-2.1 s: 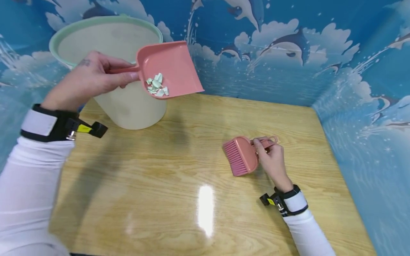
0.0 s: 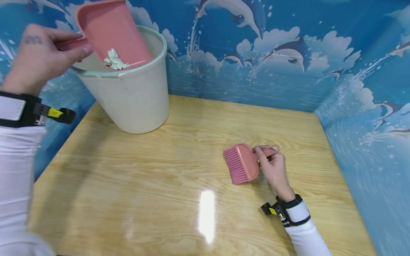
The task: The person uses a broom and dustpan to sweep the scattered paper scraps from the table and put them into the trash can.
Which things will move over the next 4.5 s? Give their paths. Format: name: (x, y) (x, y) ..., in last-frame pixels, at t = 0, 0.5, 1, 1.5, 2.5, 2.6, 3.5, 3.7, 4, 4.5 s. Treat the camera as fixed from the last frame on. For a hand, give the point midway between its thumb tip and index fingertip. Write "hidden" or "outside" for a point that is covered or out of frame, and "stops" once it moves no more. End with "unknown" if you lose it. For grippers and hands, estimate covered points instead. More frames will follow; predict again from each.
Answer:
pink dustpan: (113, 34) (117, 40) (120, 43) (121, 46) (116, 29) (115, 27) (170, 59) (181, 77) (196, 104) (203, 126)
pile of pale paper scraps: (115, 60) (118, 65) (116, 65) (125, 69) hidden hidden hidden hidden hidden hidden
left hand: (83, 41) (89, 48) (92, 49) (90, 50) (88, 32) (88, 29) (141, 73) (153, 86) (173, 110) (181, 127)

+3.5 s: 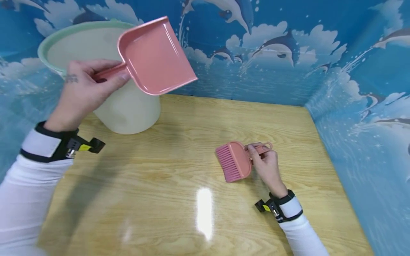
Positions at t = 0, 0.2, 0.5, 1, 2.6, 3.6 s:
pink dustpan: (157, 57) (169, 75) (187, 102) (194, 123) (207, 149) hidden
small pink hand broom: (240, 160) (240, 161) (241, 160) (241, 160) (231, 147) hidden
left hand: (127, 71) (141, 85) (163, 108) (172, 125) (189, 145) unknown
right hand: (248, 147) (248, 148) (248, 148) (249, 148) (230, 144) unknown

